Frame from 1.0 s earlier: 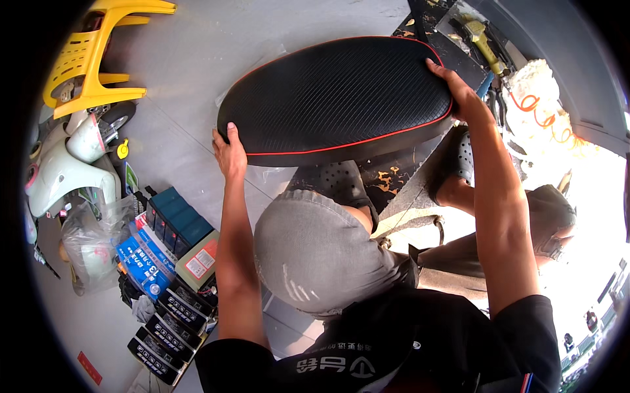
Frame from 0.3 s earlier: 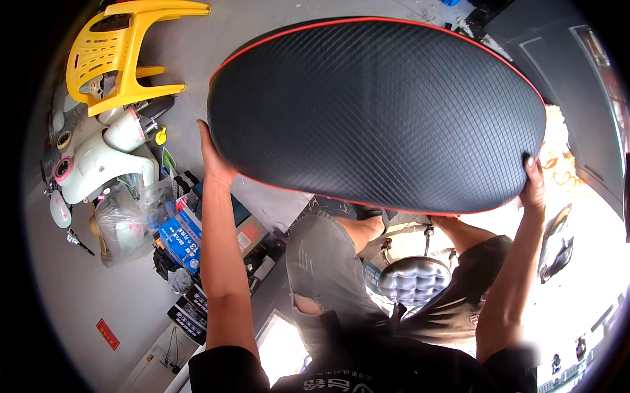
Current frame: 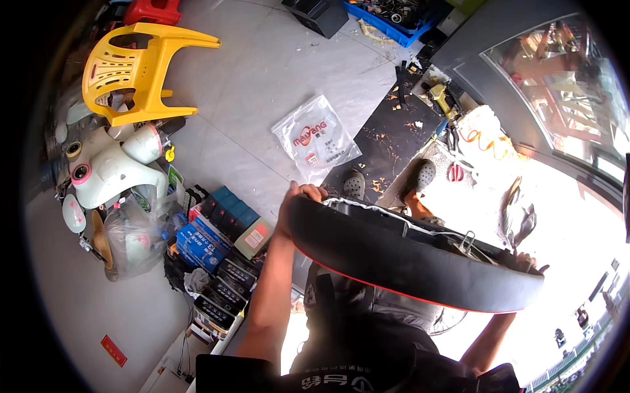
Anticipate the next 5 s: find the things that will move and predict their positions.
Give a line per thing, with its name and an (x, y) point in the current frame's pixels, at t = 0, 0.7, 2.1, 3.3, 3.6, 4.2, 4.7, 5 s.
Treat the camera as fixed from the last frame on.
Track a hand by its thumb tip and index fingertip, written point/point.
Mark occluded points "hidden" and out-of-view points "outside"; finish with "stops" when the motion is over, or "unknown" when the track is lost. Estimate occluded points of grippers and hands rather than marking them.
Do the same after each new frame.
black scooter seat with red piping: (408, 260) (475, 352) (561, 327) hidden hidden (616, 276) (587, 293) (555, 308)
left hand: (289, 183)/(311, 197) (561, 324)/(542, 317) (608, 302)/(596, 302) unknown
right hand: (544, 271)/(526, 260) (475, 389)/(481, 374) (512, 369)/(517, 361) unknown

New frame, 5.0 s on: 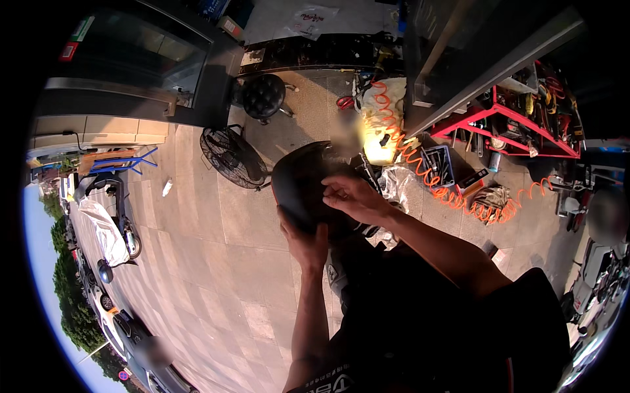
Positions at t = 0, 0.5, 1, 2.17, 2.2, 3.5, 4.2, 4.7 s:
black scooter seat with red piping: (320, 189) (263, 95) (244, 70) (258, 53) (258, 54) (251, 53) (254, 56) (288, 30)
left hand: (321, 224)/(277, 208) (243, 114)/(225, 95) (206, 68)/(199, 58) (222, 45)/(224, 33) (222, 46)/(224, 34) (208, 50)/(204, 44) (220, 52)/(216, 42) (262, 22)/(259, 9)
right hand: (328, 202)/(326, 186) (383, 165)/(389, 167) (302, 190)/(287, 199) (294, 165)/(278, 153) (295, 165)/(279, 153) (338, 144)/(334, 163) (331, 161)/(326, 179) (330, 162)/(326, 172)

